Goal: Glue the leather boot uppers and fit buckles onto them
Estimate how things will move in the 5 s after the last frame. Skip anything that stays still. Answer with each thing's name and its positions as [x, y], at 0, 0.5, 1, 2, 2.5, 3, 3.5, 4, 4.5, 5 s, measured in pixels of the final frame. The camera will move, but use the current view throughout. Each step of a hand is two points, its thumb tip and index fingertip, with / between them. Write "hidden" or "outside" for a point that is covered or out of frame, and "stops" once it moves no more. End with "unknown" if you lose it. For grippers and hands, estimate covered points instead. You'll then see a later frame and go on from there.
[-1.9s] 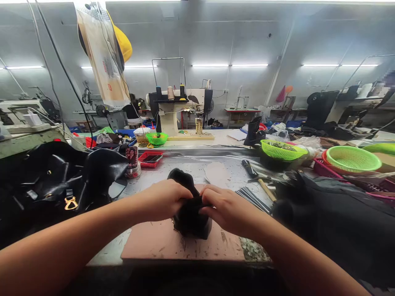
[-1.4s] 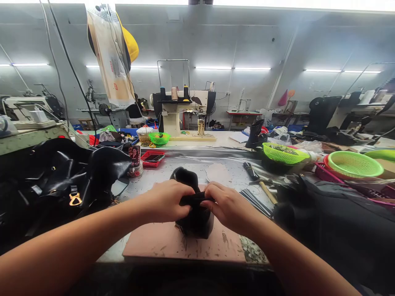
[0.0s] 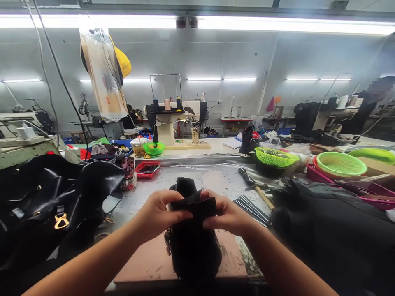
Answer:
black leather boot upper: [194, 234] [190, 241] [193, 232] [199, 236] [205, 237] [223, 239] [221, 245] [217, 246] stops
left hand: [190, 213]/[186, 214] [199, 237]/[186, 238] [189, 224]/[187, 223] [192, 217]/[193, 213] [197, 213]/[198, 209] [221, 226]/[219, 219] [218, 229]/[213, 222] [217, 223]/[213, 222] [220, 221]/[211, 220] [218, 215]/[209, 215]
right hand: [202, 225]/[202, 223] [208, 249]/[196, 244] [202, 228]/[200, 222] [204, 218]/[204, 205] [219, 215]/[228, 211] [249, 233]/[256, 227] [258, 242]/[257, 238] [246, 237]/[236, 230] [241, 237]/[231, 228] [235, 234]/[227, 224]

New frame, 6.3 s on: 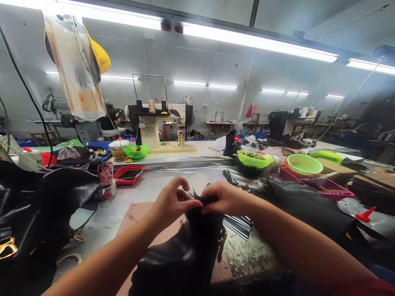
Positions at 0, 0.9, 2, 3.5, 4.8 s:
black leather boot upper: [191, 251] [192, 251] [189, 245] [184, 258] [185, 215]
left hand: [199, 204]/[188, 197] [194, 213]/[188, 213] [193, 201]/[182, 206] [183, 240]/[190, 237] [157, 203]/[154, 204]
right hand: [205, 214]/[209, 211] [204, 219]/[220, 215] [209, 205]/[208, 205] [203, 231]/[208, 235] [199, 218]/[198, 215]

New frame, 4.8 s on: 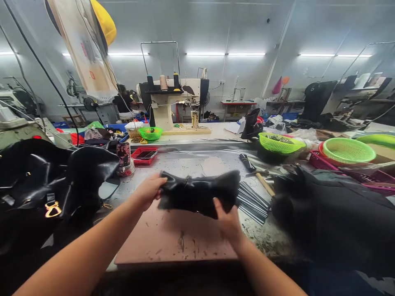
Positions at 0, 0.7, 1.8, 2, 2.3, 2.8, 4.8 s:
black leather boot upper: [197, 195] [190, 211] [184, 222] [185, 225] [186, 221] [184, 222] [179, 228]
left hand: [169, 182]/[166, 183] [175, 229]/[181, 220] [170, 246]/[182, 230] [169, 249]/[181, 232] [169, 251]/[181, 232] [155, 252]/[166, 236] [154, 235]/[164, 233]
right hand: [212, 199]/[211, 196] [210, 207]/[203, 201] [193, 213]/[187, 208] [199, 213]/[193, 210] [205, 204]/[204, 206] [203, 225]/[199, 222] [193, 209]/[199, 211]

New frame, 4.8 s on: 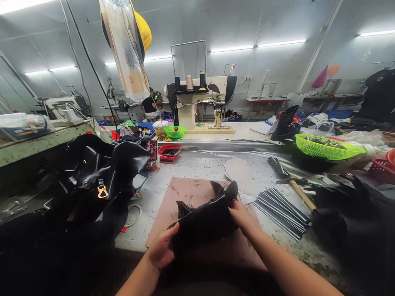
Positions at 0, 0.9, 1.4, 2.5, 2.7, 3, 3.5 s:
left hand: [181, 224]/[190, 224] [185, 228]/[193, 224] [180, 217]/[190, 217] [180, 215]/[193, 213] [182, 213]/[198, 214] [182, 215]/[196, 213] [183, 217]/[194, 213]
right hand: [218, 206]/[224, 209] [215, 223]/[212, 218] [221, 219]/[226, 217] [229, 224]/[227, 225] [232, 221]/[229, 219] [232, 221]/[233, 222] [230, 236]/[235, 229]

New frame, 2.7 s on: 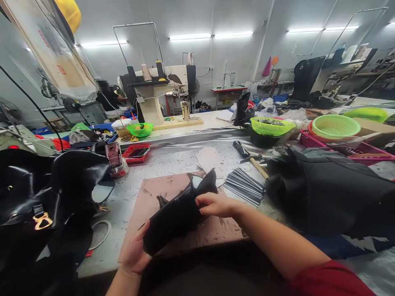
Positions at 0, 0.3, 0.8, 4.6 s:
black leather boot upper: [176, 215] [176, 216] [177, 217] [164, 203]
left hand: [152, 221]/[167, 218] [152, 222]/[166, 216] [154, 224]/[164, 217] [185, 196]/[184, 188]
right hand: [202, 213]/[198, 213] [201, 214]/[202, 214] [199, 229]/[204, 220] [172, 218]/[164, 218]

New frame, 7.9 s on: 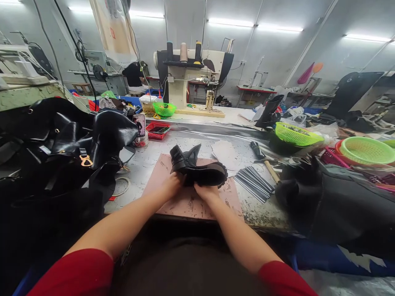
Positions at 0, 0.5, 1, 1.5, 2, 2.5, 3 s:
black leather boot upper: [196, 169] [197, 169] [196, 166] [187, 172] [186, 173] [189, 171] [190, 169]
right hand: [196, 182]/[200, 171] [204, 184]/[209, 174] [206, 184]/[207, 176] [213, 187]/[214, 187] [211, 183]/[205, 182] [213, 185]/[215, 185] [219, 177]/[218, 179]

